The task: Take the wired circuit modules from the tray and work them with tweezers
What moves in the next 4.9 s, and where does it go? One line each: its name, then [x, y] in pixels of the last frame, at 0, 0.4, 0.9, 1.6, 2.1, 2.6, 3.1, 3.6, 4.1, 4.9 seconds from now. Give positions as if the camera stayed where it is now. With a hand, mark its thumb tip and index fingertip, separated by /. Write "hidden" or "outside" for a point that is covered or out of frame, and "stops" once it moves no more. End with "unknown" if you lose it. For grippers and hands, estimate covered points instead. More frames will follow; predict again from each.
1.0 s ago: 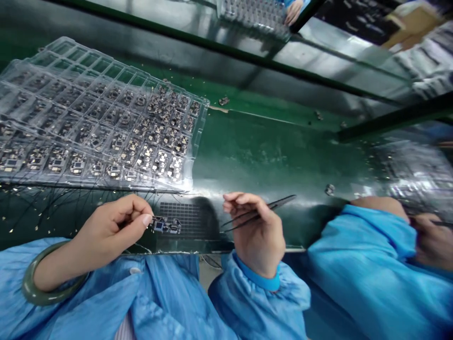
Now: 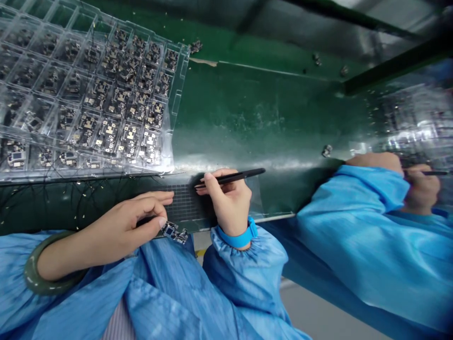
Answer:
black tweezers: [232, 177] [232, 176] [235, 181] [217, 198] [203, 185] [206, 196] [207, 187] [179, 241] [160, 254] [94, 84]
small wired circuit module: [175, 233] [174, 232] [171, 227] [164, 210] [158, 203] [157, 201] [162, 200] [150, 209] [126, 224] [99, 78]
left hand: [164, 220]/[170, 225] [165, 218]/[169, 225] [164, 213]/[164, 222] [155, 200]/[158, 207] [152, 196]/[154, 201] [150, 195]/[152, 199] [144, 192]/[150, 195] [139, 205]/[140, 199] [113, 208]/[120, 220] [95, 168]/[100, 148]
right hand: [206, 173]/[211, 175] [203, 172]/[210, 174] [220, 174]/[220, 179] [197, 190]/[200, 195] [177, 180]/[186, 182] [169, 190]/[181, 189] [187, 188]/[179, 185] [154, 211]/[153, 214] [129, 236]/[112, 229] [100, 80]/[98, 77]

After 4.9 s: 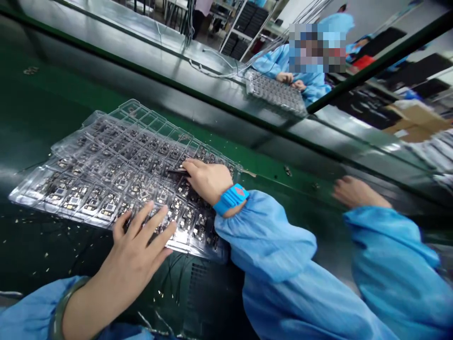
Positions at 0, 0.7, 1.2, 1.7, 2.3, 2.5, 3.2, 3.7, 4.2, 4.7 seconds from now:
black tweezers: [178, 172] [200, 152] [176, 120] [187, 116] [267, 335] outside [242, 333] [244, 330] outside outside
small wired circuit module: hidden hidden hidden [179, 122] [240, 264] [213, 333] [211, 294] [207, 300] [209, 305] [209, 305]
left hand: [168, 242]/[176, 226] [177, 253]/[179, 227] [178, 253]/[180, 226] [178, 251]/[182, 228] [165, 268]/[180, 258] [215, 336]/[215, 303] [201, 277]/[204, 270] [203, 283]/[200, 284] [203, 285]/[203, 285] [201, 283]/[203, 292]
right hand: [186, 173]/[181, 167] [195, 150]/[193, 147] [174, 129]/[177, 125] [185, 126]/[188, 125] [255, 277]/[241, 271] outside/[223, 339] [211, 299]/[216, 311] [210, 298]/[213, 307] [213, 306]/[221, 318] [212, 308]/[219, 317]

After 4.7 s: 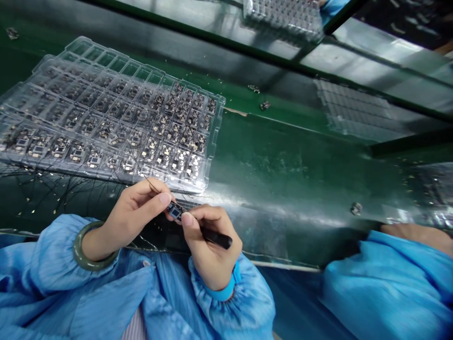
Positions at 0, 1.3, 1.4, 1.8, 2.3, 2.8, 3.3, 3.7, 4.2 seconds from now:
black tweezers: [214, 236] [244, 214] [260, 216] [261, 220] [259, 218] [263, 218] [259, 218] [265, 223] [264, 220]
small wired circuit module: [176, 212] [177, 244] [178, 243] [189, 255] [188, 253] stops
left hand: [168, 196]/[171, 204] [176, 232]/[172, 238] [177, 232]/[172, 238] [190, 239]/[185, 244] [188, 237]/[185, 243] [188, 237]/[185, 244] stops
right hand: [181, 216]/[187, 221] [218, 203]/[224, 203] [232, 202]/[238, 204] [237, 206]/[242, 211] [236, 207]/[241, 211] [240, 207]/[243, 209] [235, 206]/[240, 204] [257, 213]/[253, 214] [241, 207]/[246, 206]

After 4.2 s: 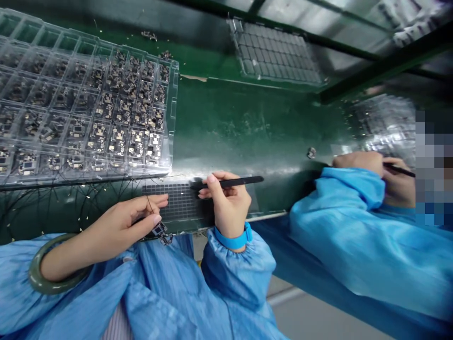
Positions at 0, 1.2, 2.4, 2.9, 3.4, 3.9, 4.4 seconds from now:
black tweezers: [232, 182] [197, 187] [170, 204] [178, 210] [153, 234] [140, 7] [107, 68]
small wired circuit module: [161, 232] [147, 201] [141, 200] [143, 209] [127, 216] hidden hidden
left hand: [160, 216]/[158, 226] [143, 187]/[145, 195] [138, 189]/[133, 195] [139, 200]/[144, 201] [111, 201]/[115, 207] [83, 180]/[61, 137] [87, 164]/[97, 152]
right hand: [210, 176]/[215, 174] [166, 179]/[174, 179] [148, 200]/[152, 202] [151, 205]/[155, 211] [131, 221]/[120, 213] [130, 8]/outside [107, 68]/[112, 72]

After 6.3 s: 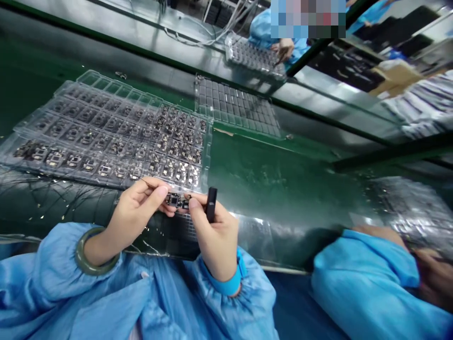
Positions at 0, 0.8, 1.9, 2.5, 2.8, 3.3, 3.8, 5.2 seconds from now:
black tweezers: [211, 205] [217, 215] [255, 242] [254, 246] [252, 241] [255, 244] [255, 241] [237, 224]
small wired circuit module: [178, 200] [183, 203] [191, 250] [191, 249] [190, 247] [191, 249] [192, 248] [193, 234]
left hand: [168, 188]/[168, 189] [171, 193]/[170, 198] [192, 235]/[185, 242] [192, 233]/[184, 241] [192, 233]/[185, 239] [191, 234]/[184, 240] [191, 234]/[186, 240] [194, 221]/[192, 227]
right hand: [189, 200]/[183, 194] [193, 206]/[189, 197] [241, 230]/[241, 235] [238, 230]/[247, 241] [236, 228]/[244, 238] [240, 228]/[247, 240] [237, 226]/[245, 238] [222, 207]/[225, 219]

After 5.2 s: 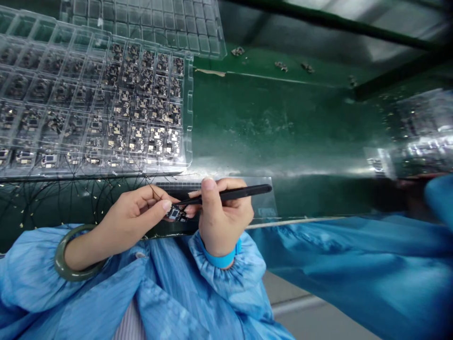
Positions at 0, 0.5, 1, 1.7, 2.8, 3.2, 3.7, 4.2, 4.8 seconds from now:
black tweezers: [226, 195] [244, 222] [202, 228] [191, 285] [235, 184] [108, 117] [139, 90] [240, 79] [251, 49]
small wired circuit module: [176, 214] [180, 217] [168, 212] [168, 220] hidden hidden hidden hidden hidden
left hand: [174, 200]/[175, 205] [171, 200]/[175, 206] [159, 204]/[158, 205] [158, 220]/[162, 221] [127, 251]/[120, 220] [140, 213]/[152, 222] [148, 217]/[159, 225] [153, 216]/[162, 218] [157, 217]/[164, 212]
right hand: [205, 177]/[211, 190] [229, 197]/[221, 210] [174, 208]/[173, 212] [178, 228]/[170, 225] [171, 150]/[160, 135] [105, 113]/[103, 112] [133, 89]/[124, 73] [235, 78]/[239, 75] [244, 60]/[252, 58]

